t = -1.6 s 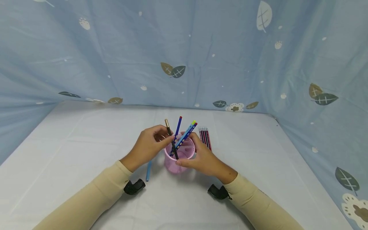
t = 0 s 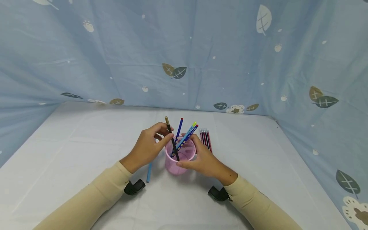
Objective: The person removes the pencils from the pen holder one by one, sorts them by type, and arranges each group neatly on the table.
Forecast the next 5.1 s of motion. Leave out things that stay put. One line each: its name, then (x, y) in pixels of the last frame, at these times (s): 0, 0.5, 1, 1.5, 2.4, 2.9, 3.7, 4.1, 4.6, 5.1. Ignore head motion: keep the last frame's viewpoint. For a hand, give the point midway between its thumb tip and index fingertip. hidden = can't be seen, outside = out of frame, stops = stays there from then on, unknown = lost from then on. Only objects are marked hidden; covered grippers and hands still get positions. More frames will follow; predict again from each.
black pencil with gold end: (173, 139) (168, 129) (159, 122) (150, 117) (149, 144) (147, 150) (145, 152) stops
left hand: (172, 134) (167, 126) (156, 114) (150, 108) (152, 131) (150, 135) stops

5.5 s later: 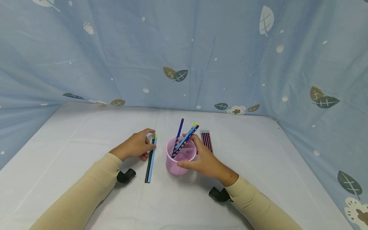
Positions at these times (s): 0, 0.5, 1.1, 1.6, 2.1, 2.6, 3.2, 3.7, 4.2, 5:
dark blue dotted pencil: (178, 137) (178, 137) (178, 137) (178, 137) (177, 137) (176, 138) (174, 136) (170, 132) (155, 121) (150, 126)
left hand: (153, 139) (157, 133) (170, 133) (174, 138) (176, 140) (176, 139) (174, 137) (169, 128) (151, 113) (148, 116)

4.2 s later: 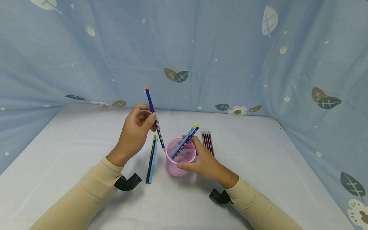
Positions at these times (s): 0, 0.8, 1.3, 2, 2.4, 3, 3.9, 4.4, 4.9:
dark blue dotted pencil: (156, 121) (151, 127) (151, 135) (150, 146) (149, 151) (148, 154) (148, 157) (149, 159) (146, 173)
left hand: (153, 114) (149, 117) (149, 124) (150, 133) (150, 139) (149, 142) (150, 141) (151, 142) (153, 138)

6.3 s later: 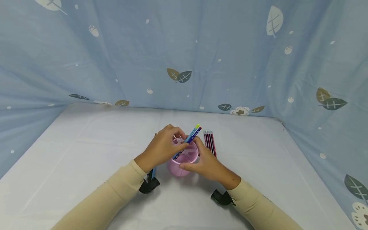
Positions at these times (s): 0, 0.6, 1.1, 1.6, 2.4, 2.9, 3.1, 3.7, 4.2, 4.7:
light blue pencil with yellow eraser: (187, 139) (187, 141) (186, 141) (180, 134) (157, 114) (153, 122) (153, 126) (151, 138) (150, 144) (148, 152)
left hand: (185, 144) (185, 146) (185, 145) (181, 132) (155, 110) (152, 114) (152, 118) (150, 129) (149, 136) (149, 140)

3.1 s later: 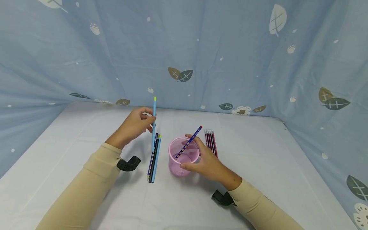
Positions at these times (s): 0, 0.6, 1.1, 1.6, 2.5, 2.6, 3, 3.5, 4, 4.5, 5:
light blue pencil with yellow eraser: (154, 124) (152, 136) (151, 143) (149, 151) (149, 156) (149, 155) (151, 158) (152, 165) stops
left hand: (153, 117) (151, 129) (150, 135) (149, 139) (151, 144) (151, 144) (151, 142) (159, 132) (175, 132) (183, 142) (185, 148)

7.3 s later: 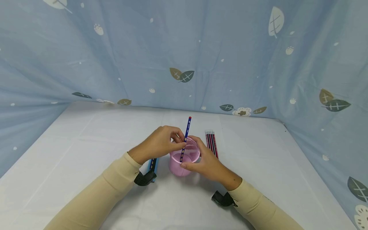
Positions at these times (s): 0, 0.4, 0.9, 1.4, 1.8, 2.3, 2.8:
dark blue dotted pencil: (186, 139) (185, 139) (184, 138) (174, 122) (152, 115) (145, 135) (145, 152)
left hand: (183, 146) (183, 146) (183, 142) (174, 119) (152, 111) (144, 128) (146, 143)

